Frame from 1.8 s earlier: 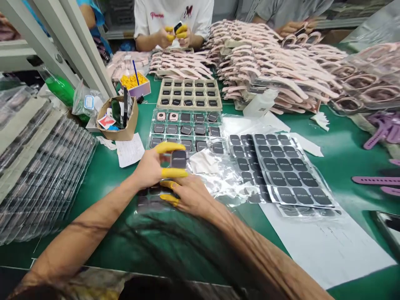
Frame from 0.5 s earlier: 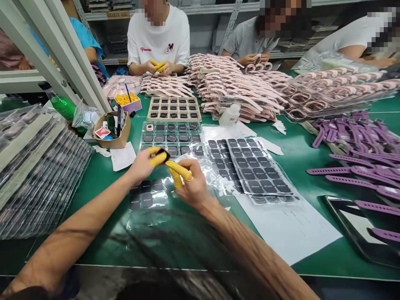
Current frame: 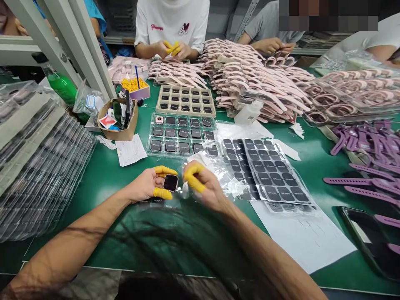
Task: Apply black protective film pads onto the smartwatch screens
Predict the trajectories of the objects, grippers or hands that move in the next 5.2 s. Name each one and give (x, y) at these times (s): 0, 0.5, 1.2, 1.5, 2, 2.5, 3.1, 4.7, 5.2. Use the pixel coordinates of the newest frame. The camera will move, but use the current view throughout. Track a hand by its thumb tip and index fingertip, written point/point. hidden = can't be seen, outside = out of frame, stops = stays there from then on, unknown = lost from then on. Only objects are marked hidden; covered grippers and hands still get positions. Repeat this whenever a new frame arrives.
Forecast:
pink smartwatch body: (171, 182) (171, 180) (168, 181) (171, 179) (154, 163) (157, 166) (171, 180) (162, 113) (168, 122)
small white wiping cloth: (200, 158) (195, 166) (164, 182) (174, 167) (188, 162) stops
black protective film pad: hidden hidden hidden hidden hidden (155, 189) (171, 180) hidden hidden
left hand: (175, 197)/(175, 175) (179, 194)/(177, 174) (176, 194)/(175, 178) (177, 192)/(175, 176) (167, 171)/(160, 158) (167, 174)/(164, 162) (175, 191)/(175, 174) (170, 116)/(167, 112) unknown
right hand: (187, 178)/(187, 183) (197, 166)/(200, 169) (172, 179)/(173, 180) (177, 173)/(179, 174) (160, 199)/(159, 186) (164, 192)/(161, 194) (170, 179)/(177, 177) (164, 191)/(157, 191) (163, 194)/(154, 193)

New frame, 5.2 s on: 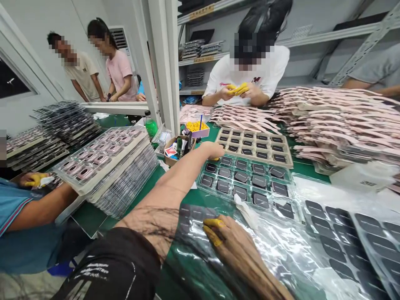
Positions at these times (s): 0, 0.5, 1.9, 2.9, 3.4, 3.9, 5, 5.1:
pink smartwatch body: hidden (222, 210) (225, 215) (211, 192) (211, 191) (210, 190) (214, 196) (215, 197)
black protective film pad: hidden hidden hidden (216, 211) (216, 211) (216, 211) (220, 216) (225, 228)

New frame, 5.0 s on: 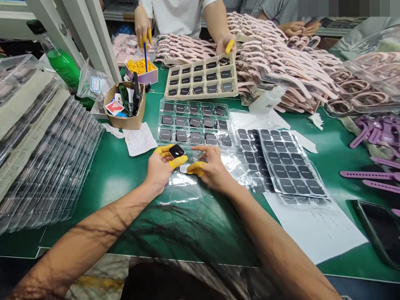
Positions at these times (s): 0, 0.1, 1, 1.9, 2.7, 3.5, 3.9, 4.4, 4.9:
pink smartwatch body: (177, 151) (177, 151) (191, 166) (190, 166) hidden (163, 103) (165, 105) (168, 108) (168, 108)
black protective film pad: (187, 168) (196, 180) (193, 165) (192, 165) hidden hidden hidden hidden hidden
right hand: (195, 167)/(189, 171) (201, 171)/(203, 175) (193, 160)/(195, 161) (193, 160)/(197, 158) (174, 182)/(170, 179) (174, 182)/(169, 179) (176, 182)/(171, 180) (209, 156)/(206, 155) (199, 143)/(199, 134)

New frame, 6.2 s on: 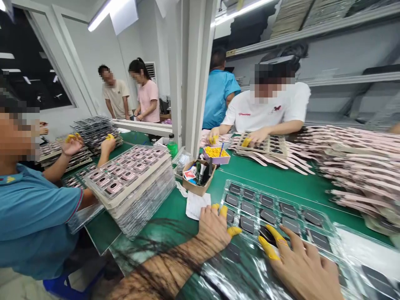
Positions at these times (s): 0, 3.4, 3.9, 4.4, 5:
pink smartwatch body: hidden outside (329, 270) (330, 282) (262, 276)
clear plastic tray of black-screened watches: (272, 219) hidden (266, 177) stops
clear plastic tray of pink watches: (126, 168) (271, 214) (271, 221) (262, 218) (262, 218)
right hand: (268, 244)/(258, 234) outside/(384, 257) (337, 263)/(334, 262) outside (278, 290)/(265, 284)

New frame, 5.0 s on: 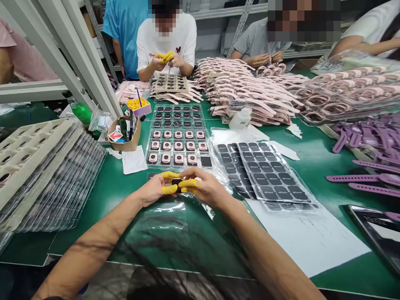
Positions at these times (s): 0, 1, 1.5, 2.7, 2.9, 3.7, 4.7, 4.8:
pink smartwatch body: (177, 184) (173, 176) (162, 166) (152, 166) (159, 174) (154, 167) (159, 173) (164, 177)
clear backing sheet with black pads: hidden hidden hidden (145, 199) (145, 201) (150, 208) hidden hidden
black protective film pad: hidden hidden hidden hidden (167, 187) (174, 208) (165, 225) (174, 212)
left hand: (181, 187)/(180, 178) (180, 189)/(173, 171) (170, 172)/(162, 163) (159, 176)/(152, 161) (166, 186)/(159, 169) (161, 177)/(154, 163) (168, 183)/(160, 168) (170, 189)/(164, 172)
right hand: (185, 186)/(179, 188) (179, 186)/(173, 175) (181, 180)/(176, 171) (156, 209)/(154, 211) (165, 185)/(168, 184) (165, 223)/(164, 223) (164, 212)/(168, 215) (170, 203)/(175, 205)

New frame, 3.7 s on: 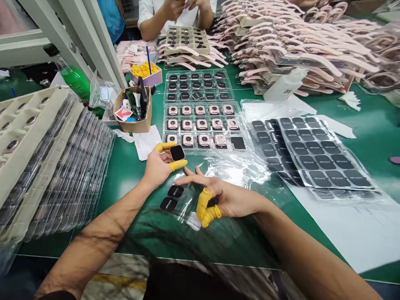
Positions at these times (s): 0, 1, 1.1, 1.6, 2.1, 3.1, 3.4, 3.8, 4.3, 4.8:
pink smartwatch body: (177, 152) (184, 159) (190, 165) (197, 172) (196, 173) (196, 173) (194, 171) (190, 173) (241, 142) (246, 142)
clear backing sheet with black pads: (178, 203) hidden hidden hidden hidden hidden hidden hidden hidden (182, 179)
black protective film pad: (211, 203) (203, 224) (221, 212) (199, 171) (196, 173) (196, 173) (194, 171) (216, 158) (241, 142) (246, 142)
left hand: (189, 164)/(175, 147) (199, 172)/(183, 154) (202, 179)/(189, 158) (204, 185)/(196, 164) (201, 186)/(197, 165) (200, 186)/(196, 165) (202, 184)/(196, 166) (205, 185)/(194, 163) (225, 188)/(226, 182) (220, 142)/(227, 145)
right hand: (201, 221)/(201, 222) (200, 209)/(205, 213) (214, 201)/(219, 202) (201, 169)/(205, 165) (197, 173)/(202, 166) (196, 173)/(201, 167) (201, 160)/(208, 155) (191, 167)/(194, 168) (245, 137)/(246, 136) (197, 214)/(188, 208)

